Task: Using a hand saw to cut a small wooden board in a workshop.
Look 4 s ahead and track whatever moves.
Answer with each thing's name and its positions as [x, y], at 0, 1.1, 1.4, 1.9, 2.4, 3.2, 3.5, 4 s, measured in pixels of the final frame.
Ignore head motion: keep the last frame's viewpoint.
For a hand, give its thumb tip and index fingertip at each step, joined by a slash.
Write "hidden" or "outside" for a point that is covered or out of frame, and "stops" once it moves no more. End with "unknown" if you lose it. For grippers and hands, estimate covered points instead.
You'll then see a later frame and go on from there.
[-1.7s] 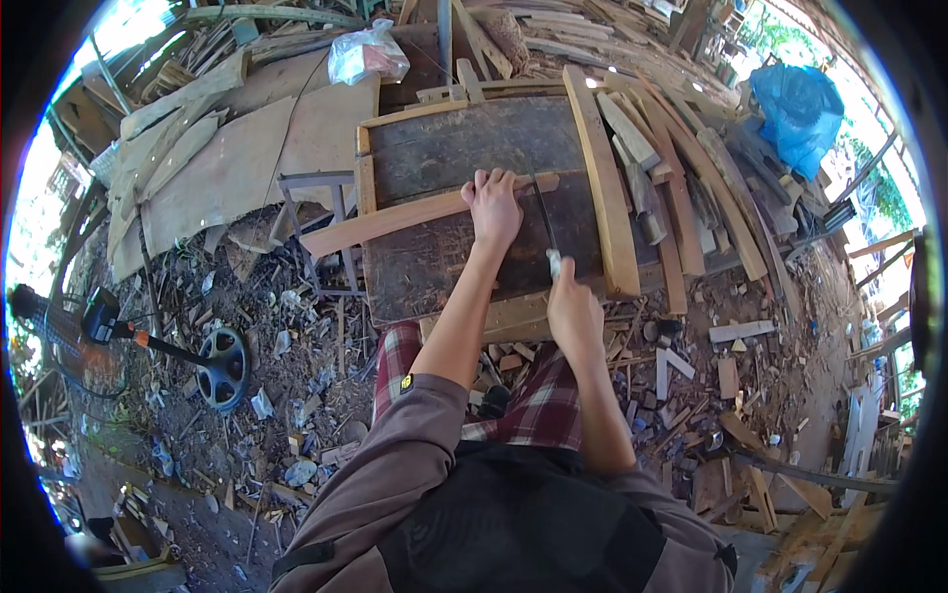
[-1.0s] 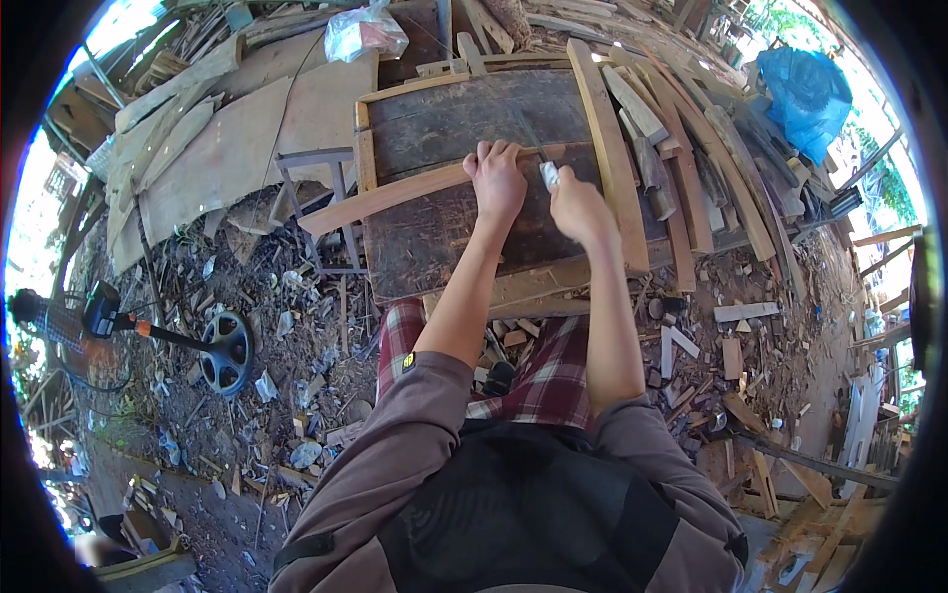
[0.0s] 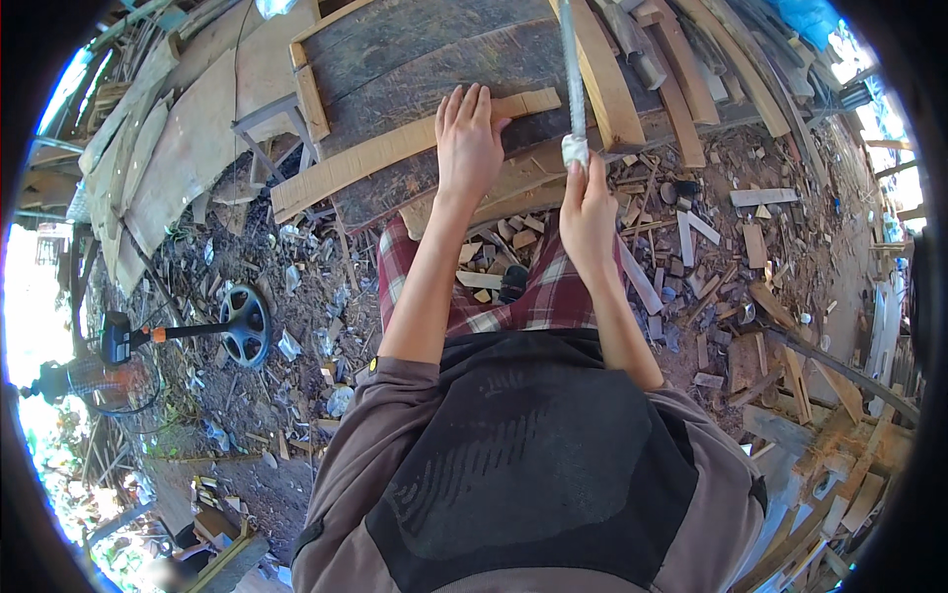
narrow hand saw with white wrapped handle: [576, 107] [562, 132] [559, 131] [548, 134] [550, 137] [559, 154] [544, 130] [540, 115]
left hand: [506, 116]/[494, 92] [511, 129]/[503, 102] [507, 127]/[501, 103] [511, 124]/[501, 102] [514, 122]/[507, 103] stops
right hand: [574, 166]/[578, 156] [566, 189]/[572, 174] [565, 189]/[571, 176] [559, 194]/[566, 177] [568, 197]/[575, 181] [578, 220]/[588, 207] [566, 194]/[577, 185] [563, 177]/[574, 171]

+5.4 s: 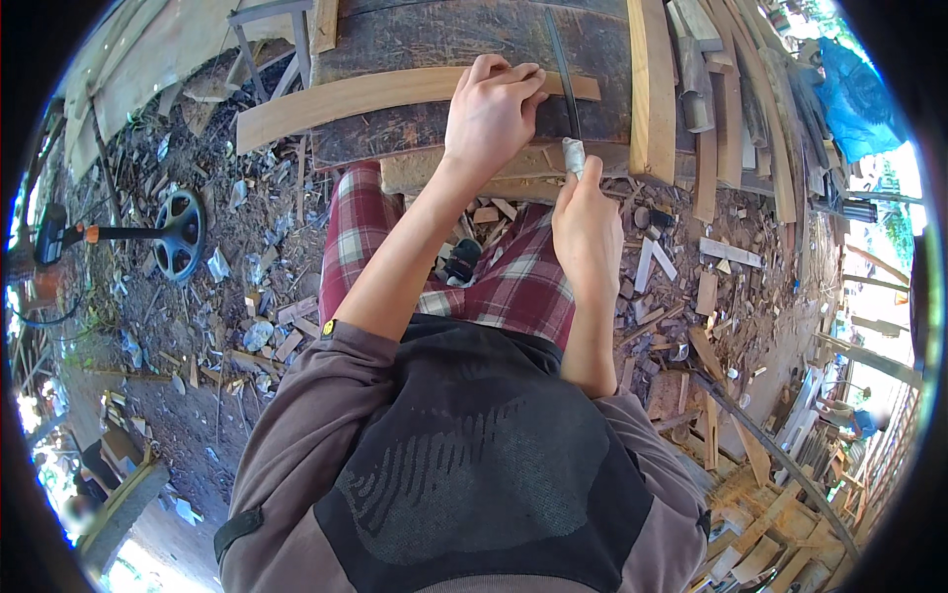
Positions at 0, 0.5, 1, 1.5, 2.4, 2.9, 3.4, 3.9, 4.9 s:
narrow hand saw with white wrapped handle: [572, 110] [580, 148] [579, 139] [572, 118] [580, 137] [571, 109] [583, 142] [581, 135] [577, 125]
right hand: [572, 181]/[586, 180] [582, 226]/[593, 223] [583, 218]/[596, 215] [576, 191]/[589, 188] [587, 221]/[599, 214] [580, 189]/[593, 186] [587, 223]/[600, 215] [589, 220]/[601, 214] [581, 207]/[594, 202]

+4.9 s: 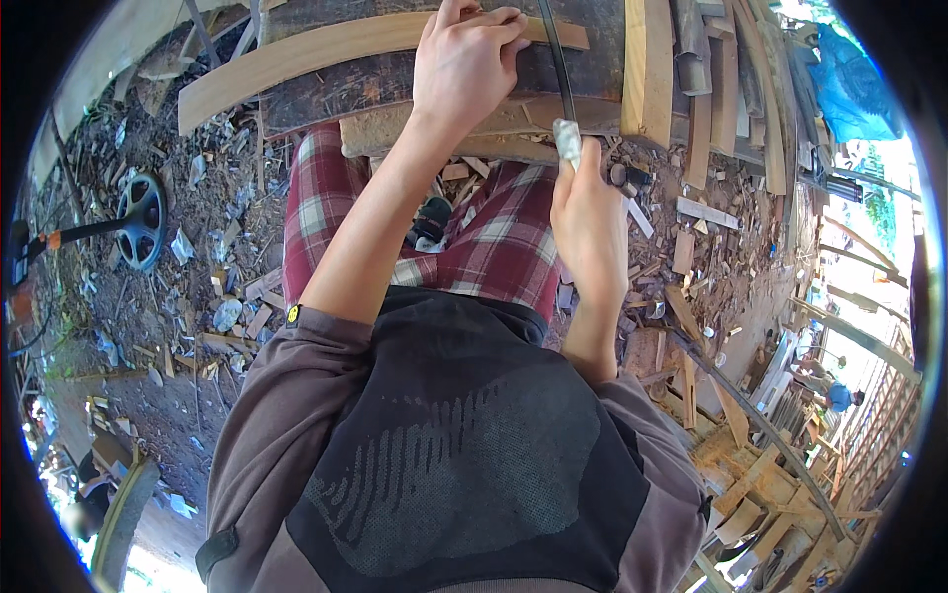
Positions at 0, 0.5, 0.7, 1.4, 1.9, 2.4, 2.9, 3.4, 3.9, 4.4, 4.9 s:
narrow hand saw with white wrapped handle: [563, 80] [568, 98] [567, 91] [570, 109] [556, 82] [552, 50] [559, 106] [553, 70] [553, 48] [562, 102] [563, 103]
right hand: [565, 169]/[580, 164] [573, 188]/[587, 181] [571, 180]/[584, 173] [564, 201]/[577, 194] [554, 166]/[569, 162] [552, 125]/[565, 118] [560, 194]/[576, 187] [553, 161]/[567, 153] [550, 127]/[560, 121] [564, 190]/[576, 186] [562, 192]/[576, 182]

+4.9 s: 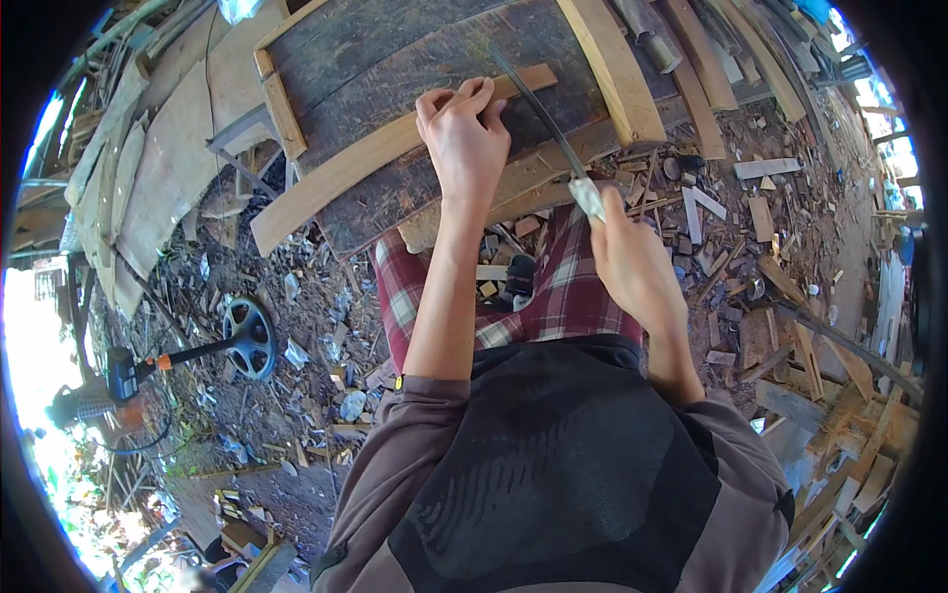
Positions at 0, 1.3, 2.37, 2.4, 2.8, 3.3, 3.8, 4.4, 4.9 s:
narrow hand saw with white wrapped handle: [564, 142] [545, 120] [548, 121] [550, 126] [543, 113] [567, 146] [540, 116] [555, 137] [540, 117]
right hand: [597, 223]/[607, 208] [586, 200]/[597, 190] [581, 199]/[590, 179] [585, 207]/[595, 186] [578, 186]/[587, 174] [595, 224]/[603, 207] [574, 184]/[582, 174] [585, 210]/[595, 201] [574, 190]/[585, 183]

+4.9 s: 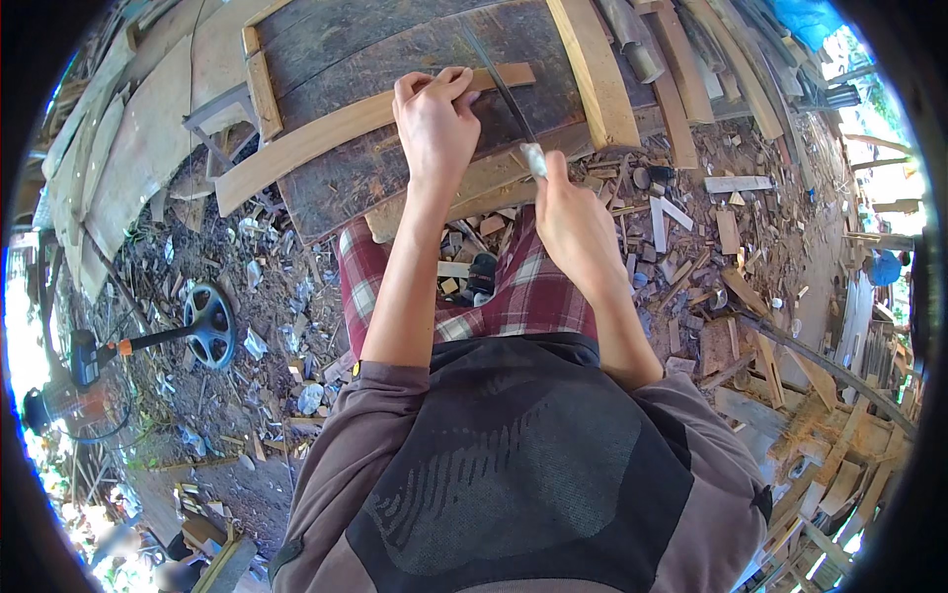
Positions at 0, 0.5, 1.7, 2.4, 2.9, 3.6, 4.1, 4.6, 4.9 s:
narrow hand saw with white wrapped handle: [517, 114] [510, 94] [509, 98] [500, 83] [521, 116] [510, 96] [527, 126] [534, 144] [510, 92]
right hand: [544, 187]/[555, 182] [530, 164]/[543, 158] [536, 172]/[548, 166] [531, 154]/[542, 147] [547, 190]/[558, 183] [537, 166]/[548, 158] [551, 199]/[562, 192] [554, 214]/[565, 205] [532, 161]/[545, 153]

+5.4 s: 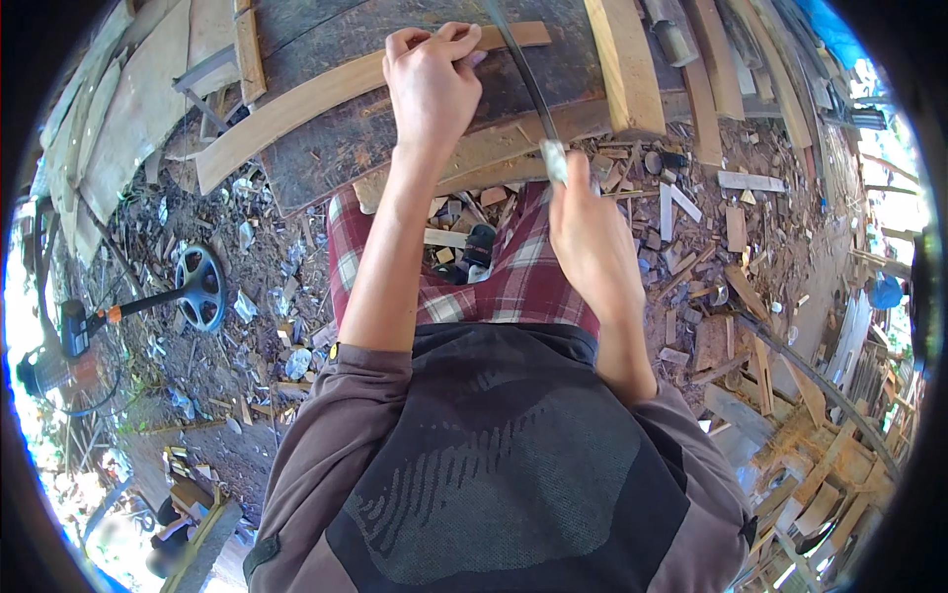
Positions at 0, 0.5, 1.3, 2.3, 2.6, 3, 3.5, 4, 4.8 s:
narrow hand saw with white wrapped handle: [539, 104] [520, 58] [521, 46] [557, 120] [528, 66] [548, 116] [527, 52] [533, 78] [523, 65]
right hand: [557, 189]/[571, 179] [544, 138]/[555, 130] [550, 129]/[565, 120] [571, 212]/[586, 201] [549, 150]/[564, 143] [565, 208]/[580, 200] [554, 133]/[567, 126] [552, 163]/[566, 151] [540, 148]/[547, 132]

